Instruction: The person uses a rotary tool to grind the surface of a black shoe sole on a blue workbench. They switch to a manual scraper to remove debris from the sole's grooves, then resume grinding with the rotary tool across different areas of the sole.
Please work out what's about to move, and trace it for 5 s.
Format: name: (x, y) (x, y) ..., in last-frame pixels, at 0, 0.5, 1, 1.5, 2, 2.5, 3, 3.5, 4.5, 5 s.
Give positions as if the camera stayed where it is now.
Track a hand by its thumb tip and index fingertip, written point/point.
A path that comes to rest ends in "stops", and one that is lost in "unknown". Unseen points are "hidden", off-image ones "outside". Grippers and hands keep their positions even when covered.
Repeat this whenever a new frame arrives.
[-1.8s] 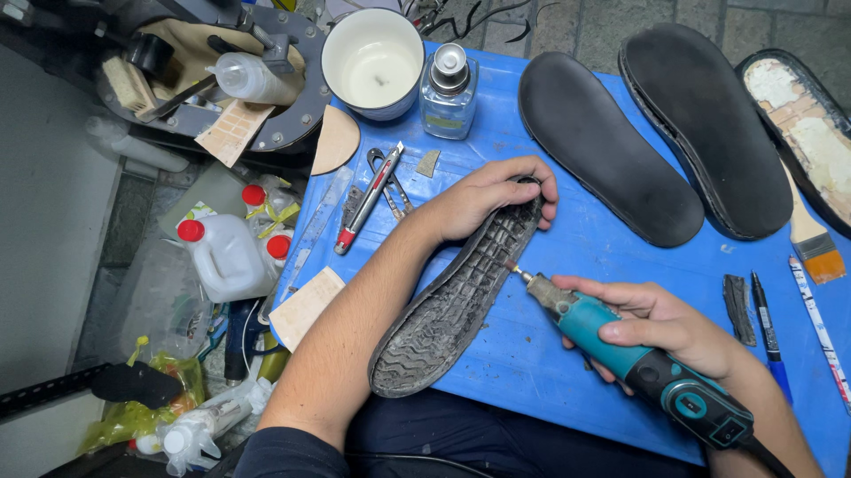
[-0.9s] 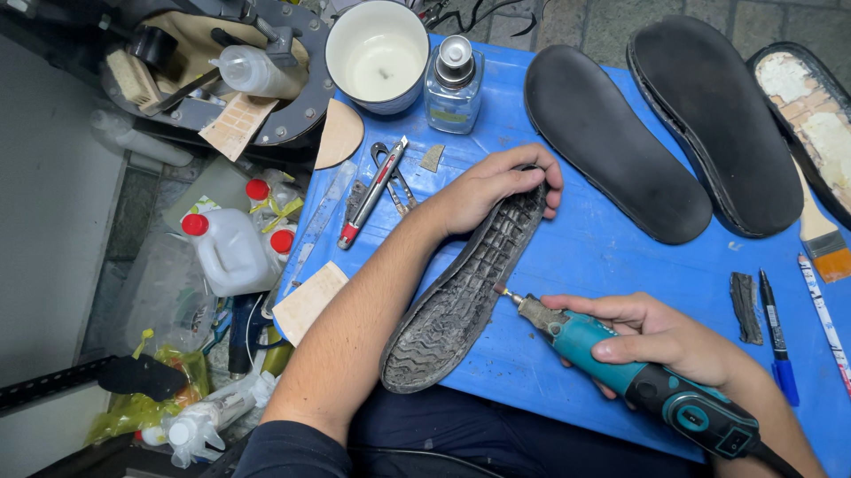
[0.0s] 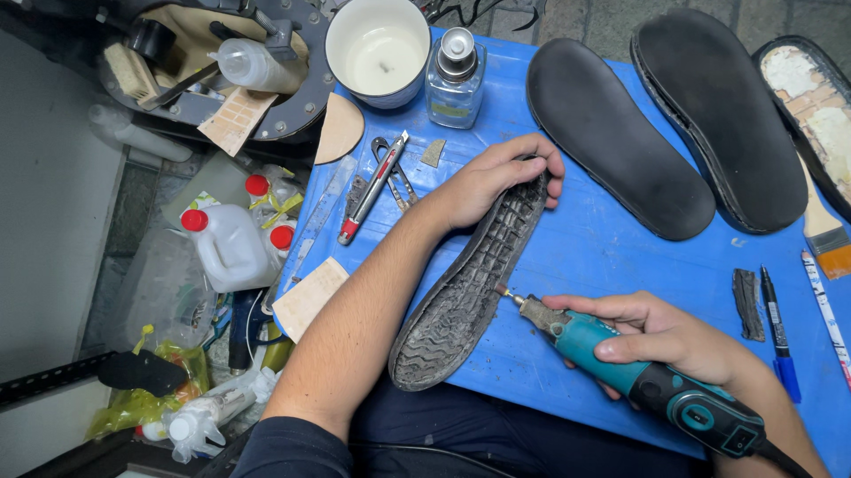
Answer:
black shoe sole with ribbed grid interior: (475, 276) (476, 272) (476, 274) (478, 276) (479, 277) (479, 277) (483, 267) (504, 255) (545, 242) (506, 218)
teal and black rotary tool: (632, 372) (634, 371) (633, 374) (632, 384) (634, 384) (636, 381) (640, 376) (703, 323) (705, 286) (646, 338)
left hand: (541, 164)/(556, 174) (539, 161)/(554, 170) (538, 161)/(554, 168) (540, 159)/(555, 167) (540, 160)/(555, 168) (539, 161)/(557, 167) (537, 145)/(558, 140) (520, 121)/(544, 150) (515, 151)/(541, 116) (534, 136)/(551, 97)
right hand: (591, 353)/(542, 306) (593, 353)/(546, 306) (595, 357)/(547, 312) (597, 362)/(544, 317) (593, 367)/(545, 320) (593, 366)/(540, 319) (607, 362)/(561, 310) (750, 320)/(697, 232) (752, 285)/(737, 198) (638, 307)/(584, 260)

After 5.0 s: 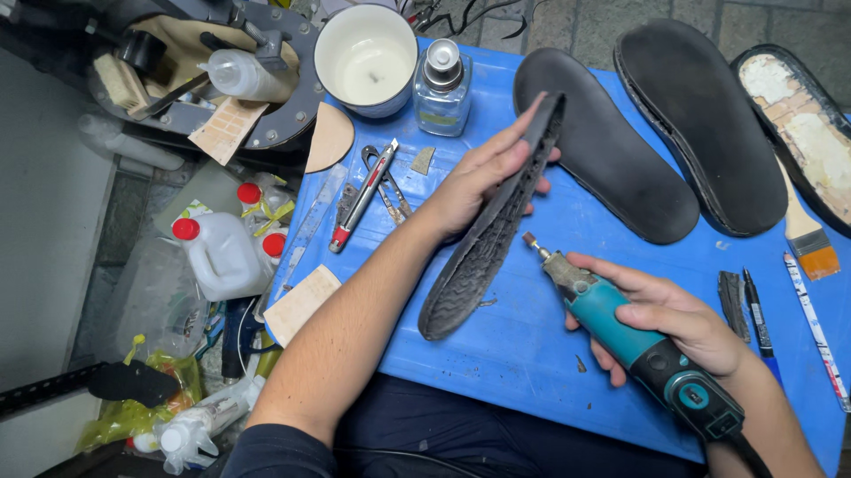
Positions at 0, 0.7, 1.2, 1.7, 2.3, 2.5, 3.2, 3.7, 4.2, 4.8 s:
teal and black rotary tool: (633, 339) (624, 347) (627, 346) (629, 350) (617, 362) (621, 354) (626, 346) (638, 345) stops
left hand: (518, 143)/(535, 105) (521, 137)/(550, 119) (514, 132)/(551, 117) (513, 133)/(547, 114) (513, 135)/(546, 117) (513, 133)/(547, 116) (511, 133)/(546, 116) (512, 132)/(549, 117) stops
right hand: (624, 309)/(572, 263) (599, 311)/(548, 267) (598, 311)/(549, 267) (593, 316)/(545, 275) (594, 326)/(544, 283) (590, 316)/(544, 275) (590, 317)/(543, 273) (611, 310)/(561, 266) (600, 313)/(551, 269) (601, 307)/(554, 264)

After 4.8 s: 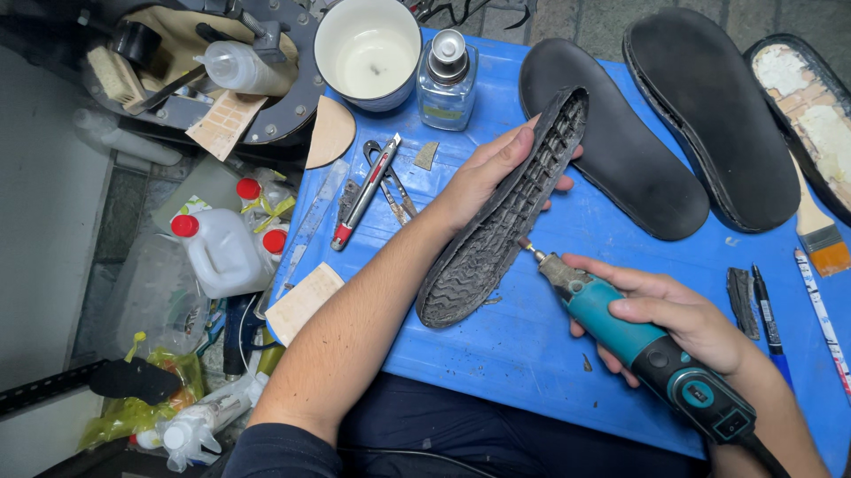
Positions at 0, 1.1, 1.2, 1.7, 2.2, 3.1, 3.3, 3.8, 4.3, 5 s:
black shoe sole with ribbed grid interior: (507, 212) (512, 205) (511, 201) (513, 201) (518, 200) stops
teal and black rotary tool: (640, 341) (677, 332) (671, 341) (613, 329) (607, 335) (608, 348) (602, 344) (605, 346) (605, 347) (608, 334)
left hand: (522, 131)/(559, 116) (518, 137)/(553, 118) (520, 132)/(550, 111) (526, 142)/(553, 106) stops
right hand: (607, 305)/(559, 261) (661, 341)/(637, 247) (643, 358)/(618, 266) (575, 344)/(562, 264) (568, 351)/(545, 268) (572, 363)/(544, 282) (568, 357)/(544, 278) (574, 360)/(545, 275) (575, 362)/(542, 279) (572, 350)/(547, 267)

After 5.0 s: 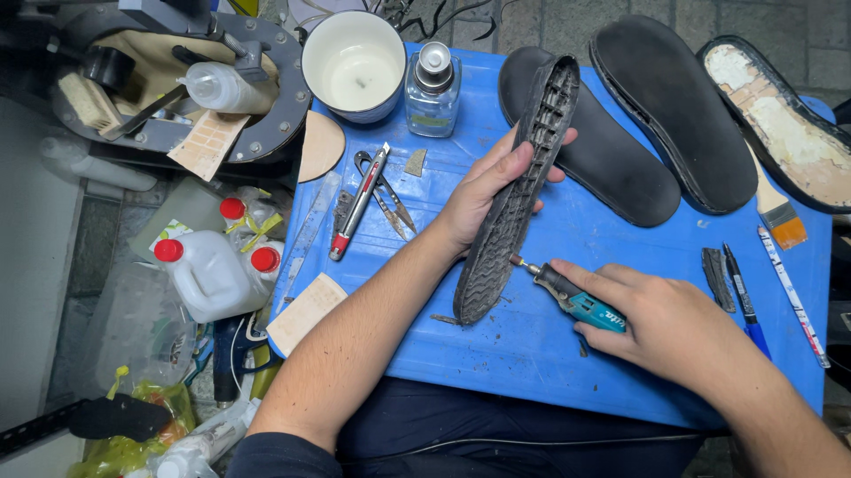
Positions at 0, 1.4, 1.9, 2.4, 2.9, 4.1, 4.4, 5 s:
black shoe sole with ribbed grid interior: (517, 195) (516, 195) (524, 170) (510, 233) (524, 200) (523, 161) stops
teal and black rotary tool: (609, 317) (600, 342) (631, 326) (691, 319) (699, 310) (615, 305) (614, 306) (612, 315)
left hand: (525, 145)/(556, 118) (518, 141)/(559, 122) (503, 129)/(543, 96) (505, 134)/(561, 182) (504, 145)/(566, 167) (528, 181)/(554, 145) stops
right hand: (576, 336)/(547, 259) (575, 355)/(536, 280) (595, 346)/(574, 265) (655, 331)/(664, 250) (660, 321)/(684, 241) (584, 323)/(550, 247) (584, 324)/(552, 251) (584, 335)/(546, 259)

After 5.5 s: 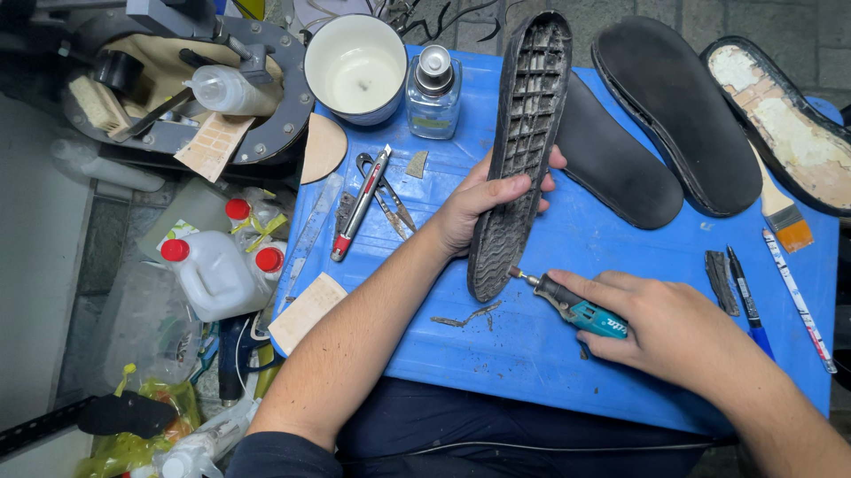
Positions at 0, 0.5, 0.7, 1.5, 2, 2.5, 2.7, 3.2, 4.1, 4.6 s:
black shoe sole with ribbed grid interior: (519, 165) (521, 163) (519, 164) (524, 146) stops
teal and black rotary tool: (613, 325) (621, 306) (615, 320) (631, 313) (625, 314) (622, 320) (622, 317) (617, 330) (636, 307) (630, 319)
left hand: (524, 178)/(551, 148) (525, 178)/(554, 153) (522, 178)/(552, 148) (511, 167)/(551, 122) (508, 183)/(552, 129) (505, 185)/(551, 125) (506, 186)/(551, 124) (508, 186)/(552, 126) (515, 215)/(557, 136) (526, 227)/(561, 153)
right hand: (582, 339)/(545, 264) (591, 320)/(559, 248) (584, 336)/(549, 260) (602, 327)/(573, 251) (592, 326)/(562, 251) (590, 333)/(560, 256) (589, 333)/(561, 256) (590, 344)/(557, 267) (609, 320)/(579, 245) (607, 336)/(571, 259)

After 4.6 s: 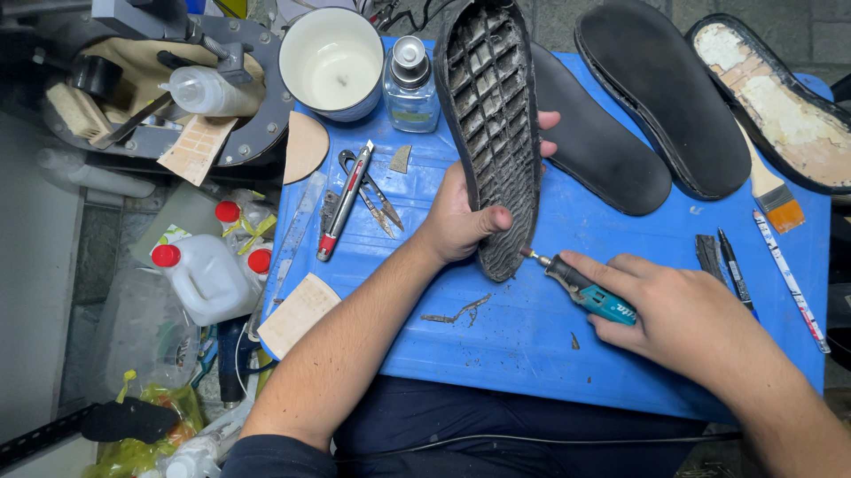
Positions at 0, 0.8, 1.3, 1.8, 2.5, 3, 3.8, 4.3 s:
black shoe sole with ribbed grid interior: (497, 143) (494, 146) (490, 159) (490, 159) (488, 161) (486, 194) (490, 207) (489, 208)
teal and black rotary tool: (621, 311) (627, 313) (629, 313) (632, 310) (630, 312) (648, 301) (637, 311) (636, 314)
left hand: (505, 223)/(542, 144) (532, 252)/(538, 131) (553, 261)/(529, 125) (552, 252)/(528, 126) (550, 250)/(535, 141) (558, 274)/(532, 128) (567, 269)/(538, 139) (568, 264)/(535, 139)
right hand: (598, 328)/(560, 251) (599, 329)/(565, 253) (607, 327)/(573, 252) (607, 328)/(576, 251) (605, 330)/(575, 254) (613, 320)/(603, 243) (598, 323)/(584, 242) (596, 327)/(583, 244)

